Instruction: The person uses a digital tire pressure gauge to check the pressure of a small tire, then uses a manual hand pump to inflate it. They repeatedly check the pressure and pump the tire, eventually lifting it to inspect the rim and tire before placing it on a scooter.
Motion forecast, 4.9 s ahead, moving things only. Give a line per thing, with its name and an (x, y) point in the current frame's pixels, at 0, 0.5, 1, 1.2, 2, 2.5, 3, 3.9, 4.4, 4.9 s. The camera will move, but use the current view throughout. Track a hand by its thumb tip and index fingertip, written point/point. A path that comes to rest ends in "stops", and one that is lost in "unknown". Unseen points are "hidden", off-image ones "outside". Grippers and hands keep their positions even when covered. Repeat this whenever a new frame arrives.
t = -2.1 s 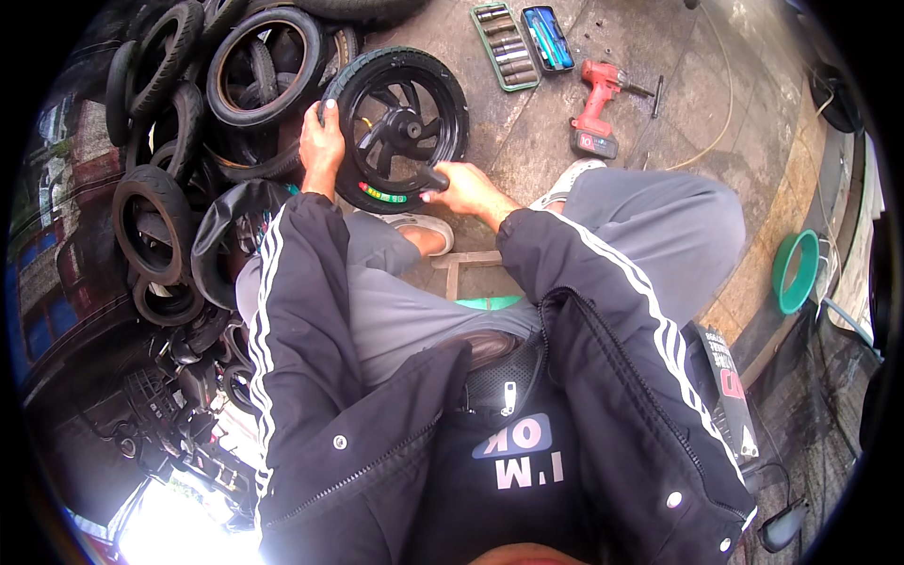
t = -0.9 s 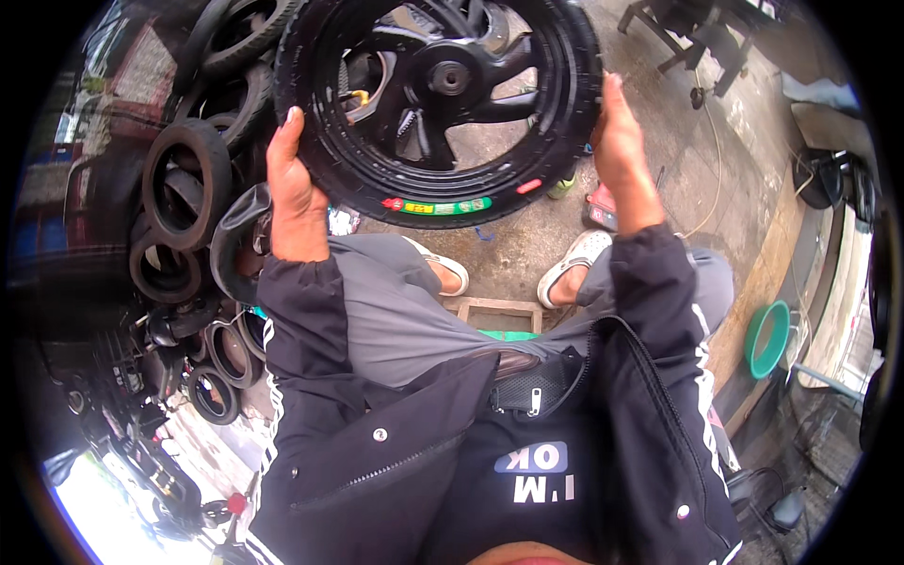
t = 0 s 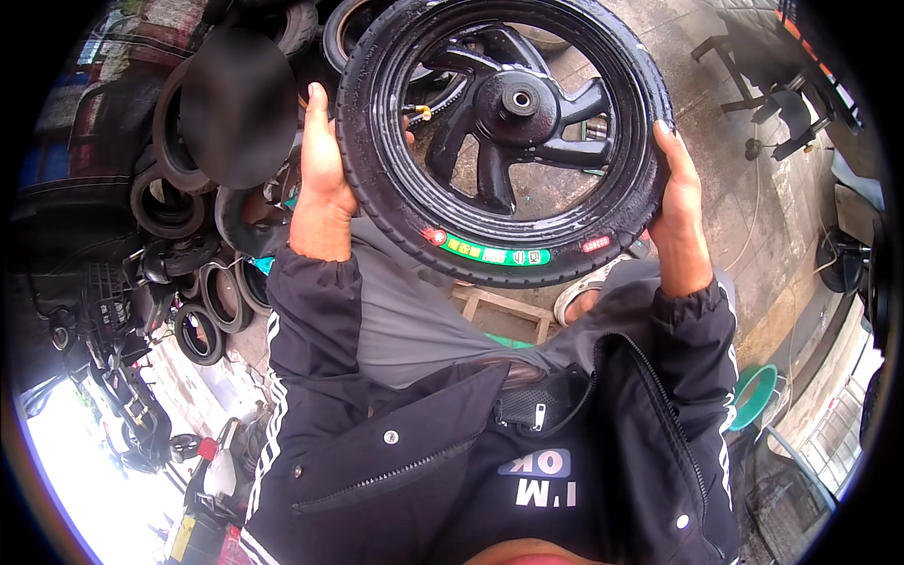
black scooter wheel with tire: (506, 120) (503, 129) (515, 130) (517, 128) (518, 134) (516, 136) (518, 120) (510, 134) (518, 143) (551, 177)
left hand: (308, 91)/(395, 104) (318, 101)/(381, 74) (299, 106)/(385, 82) (309, 96)/(382, 82) (293, 96)/(368, 77) (302, 94)/(372, 76) (327, 94)/(376, 83) (329, 90)/(378, 82) (349, 92)/(402, 94) (415, 111)/(452, 128)
right hand: (658, 126)/(638, 117) (689, 135)/(659, 111) (705, 139)/(677, 117) (702, 139)/(676, 115) (691, 136)/(663, 116) (689, 137)/(662, 120) (671, 133)/(664, 101) (687, 124)/(644, 107) (689, 126)/(656, 102) (729, 139)/(689, 110)

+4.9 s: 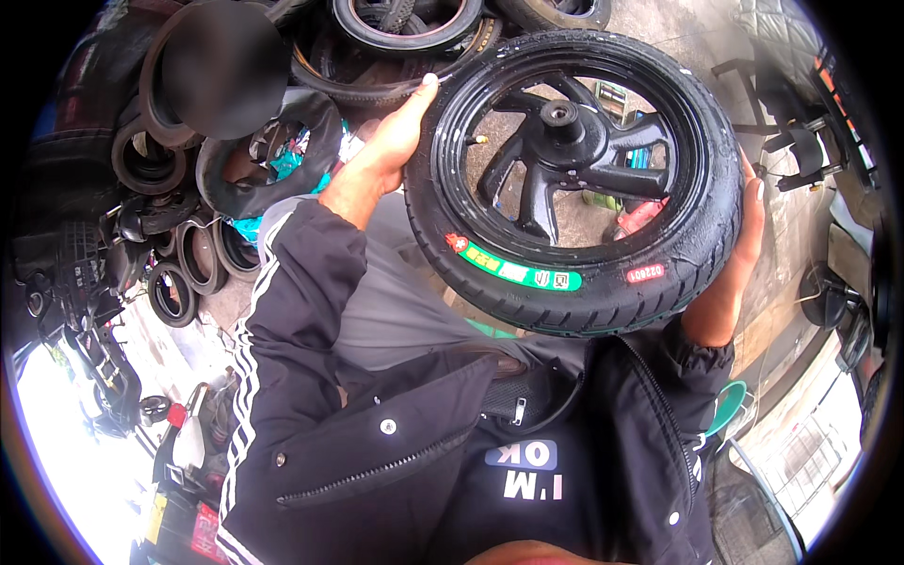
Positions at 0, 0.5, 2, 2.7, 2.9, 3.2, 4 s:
black scooter wheel with tire: (569, 172) (533, 149) (509, 143) (510, 142) (511, 133) (507, 134) (482, 156)
left hand: (429, 80)/(465, 102) (338, 51)/(395, 77) (330, 57)/(382, 59) (342, 49)/(389, 60) (338, 46)/(389, 55) (341, 41)/(399, 50) (469, 126)/(447, 83)
right hand: (758, 175)/(721, 134) (693, 162)/(673, 138) (634, 181)/(614, 166) (641, 171)/(611, 156) (647, 165)/(620, 149) (657, 159)/(627, 140) (566, 211)/(596, 220)

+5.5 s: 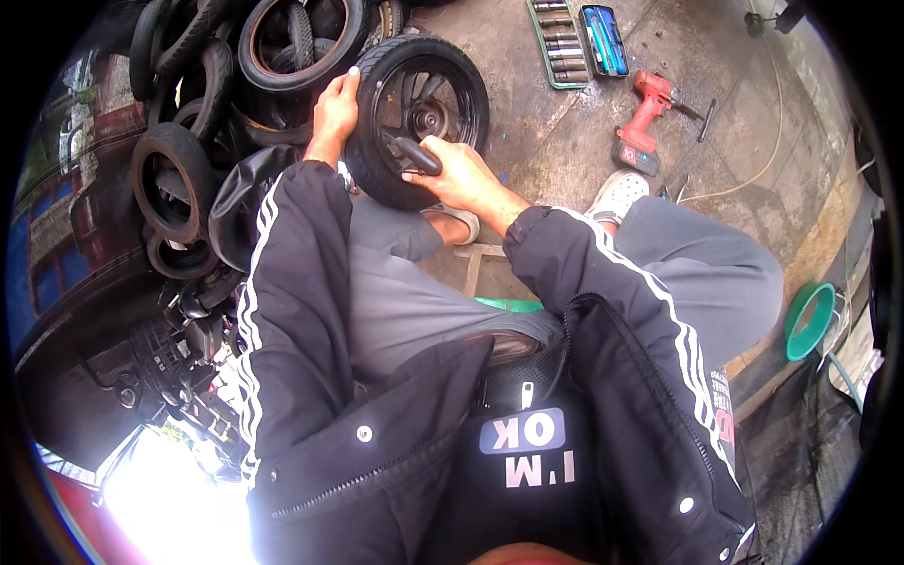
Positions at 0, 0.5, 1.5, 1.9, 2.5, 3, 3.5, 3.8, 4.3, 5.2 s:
black scooter wheel with tire: (418, 121) (420, 120) (414, 117) (416, 114) (420, 112) (421, 112) (421, 112) (421, 112) (423, 113) (304, 47)
green spray bottle with black trigger head: (427, 161) (429, 217) (511, 185) (510, 176) (513, 146) (502, 125) (444, 126) (468, 110) (520, 106) (599, 122)
left hand: (354, 70)/(351, 75) (374, 68)/(354, 70) (372, 78)/(345, 70) (371, 76)/(347, 65) (378, 78)/(358, 60) (367, 66)/(357, 60) unknown
right hand: (408, 179)/(423, 155) (426, 219)/(438, 197) (482, 182)/(498, 178) (484, 171)/(501, 165) (488, 140)/(507, 134) (479, 132)/(499, 122) (421, 140)/(436, 117) (443, 122)/(464, 108) (496, 110)/(516, 89) (596, 14)/outside

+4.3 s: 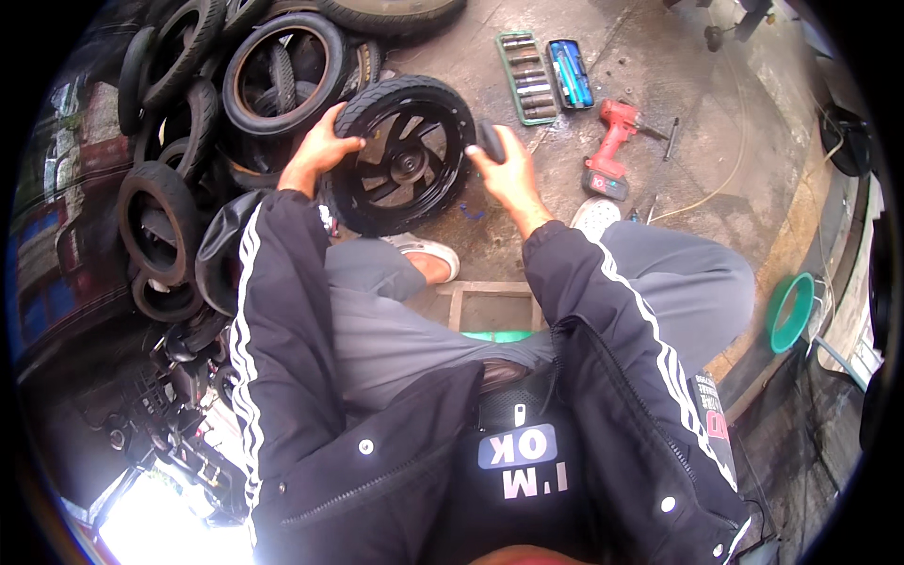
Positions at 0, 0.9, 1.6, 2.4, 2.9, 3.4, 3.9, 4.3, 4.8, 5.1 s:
black scooter wheel with tire: (401, 157) (294, 97) (398, 134) (460, 129) (470, 141) (438, 97) (444, 114) (435, 120) (433, 128) (422, 129)
green spray bottle with black trigger head: (493, 147) (567, 154) stops
left hand: (365, 139)/(345, 107) (187, 181)/(202, 154) (232, 157)/(293, 147) (322, 133)/(369, 131) (346, 140)/(395, 140) (270, 140)/(318, 115) (278, 137)/(336, 119) (266, 133)/(323, 114) (264, 145)/(334, 128) (242, 155)/(312, 125)
right hand: (470, 151)/(488, 129) (562, 58)/(587, 20) (552, 51)/(556, 28) (559, 78)/(586, 23) (584, 59)/(592, 24) (572, 41)/(588, 24) (586, 79)/(597, 10) (588, 65)/(598, 23) (592, 57)/(590, 22) (588, 57)/(578, 29)

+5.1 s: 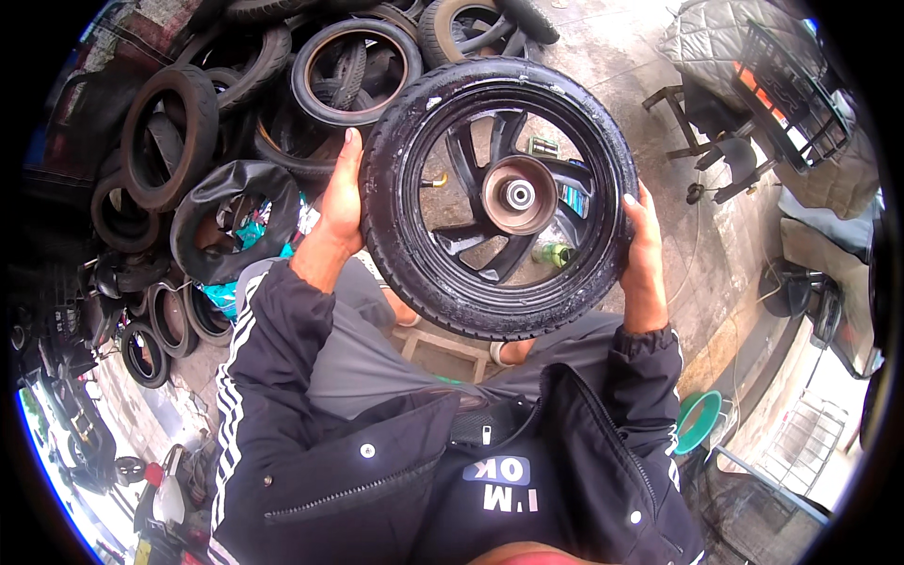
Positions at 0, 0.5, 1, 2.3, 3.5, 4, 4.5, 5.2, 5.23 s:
black scooter wheel with tire: (501, 196) (498, 201) (491, 203) (471, 212) (470, 206) (476, 215) (480, 213) stops
left hand: (345, 128)/(412, 142) (339, 133)/(402, 141) (326, 129)/(401, 140) (327, 126)/(386, 142) (290, 137)/(366, 122) (309, 128)/(376, 125) (308, 132)/(375, 127) stops
right hand: (626, 198)/(622, 173) (623, 198)/(617, 175) (617, 199)/(612, 178) (597, 196)/(594, 179) (625, 208)/(618, 185) (613, 208)/(607, 187) (609, 209)/(610, 185) (600, 209)/(600, 184) (599, 209)/(599, 184)

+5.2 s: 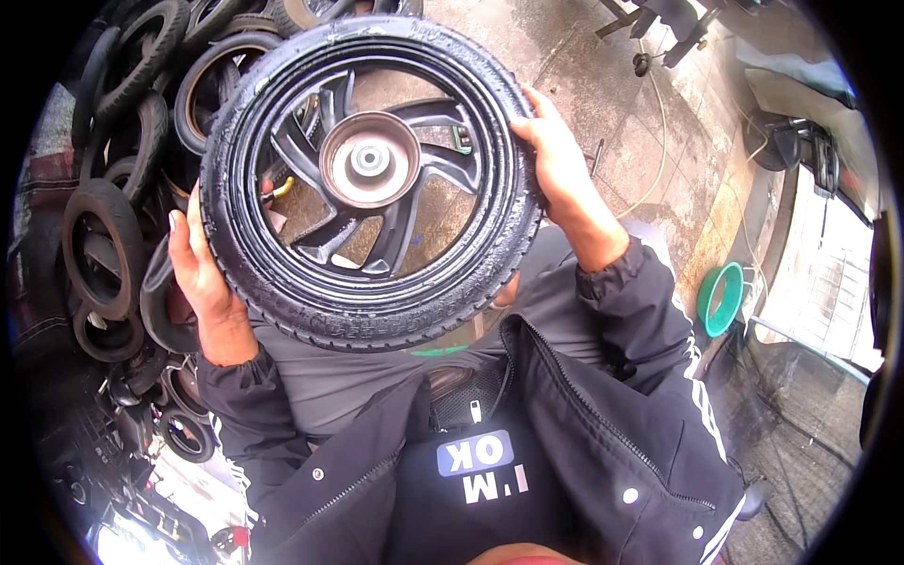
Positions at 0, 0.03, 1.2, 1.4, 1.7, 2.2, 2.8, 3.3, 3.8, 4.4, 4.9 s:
black scooter wheel with tire: (371, 179) (371, 180) (370, 184) (363, 163) (361, 136) (364, 119) (427, 180) (443, 195) (442, 193) (413, 183) (412, 181)
left hand: (171, 210)/(226, 161) (171, 210)/(225, 162) (169, 213)/(218, 162) (159, 216)/(214, 161) (154, 221)/(213, 173) (153, 218)/(187, 159) (277, 164)/(325, 152) (297, 163)/(355, 165) (285, 170)/(338, 168) (261, 166)/(301, 152) (267, 167)/(306, 151)
right hand: (516, 120)/(513, 91) (515, 120)/(511, 91) (500, 152)/(505, 106) (523, 110)/(524, 88) (568, 96)/(532, 69) (598, 104)/(561, 53) (541, 158)/(561, 69) (620, 139)/(571, 64) (605, 118)/(571, 83) (552, 122)/(538, 86) (548, 121)/(537, 84)

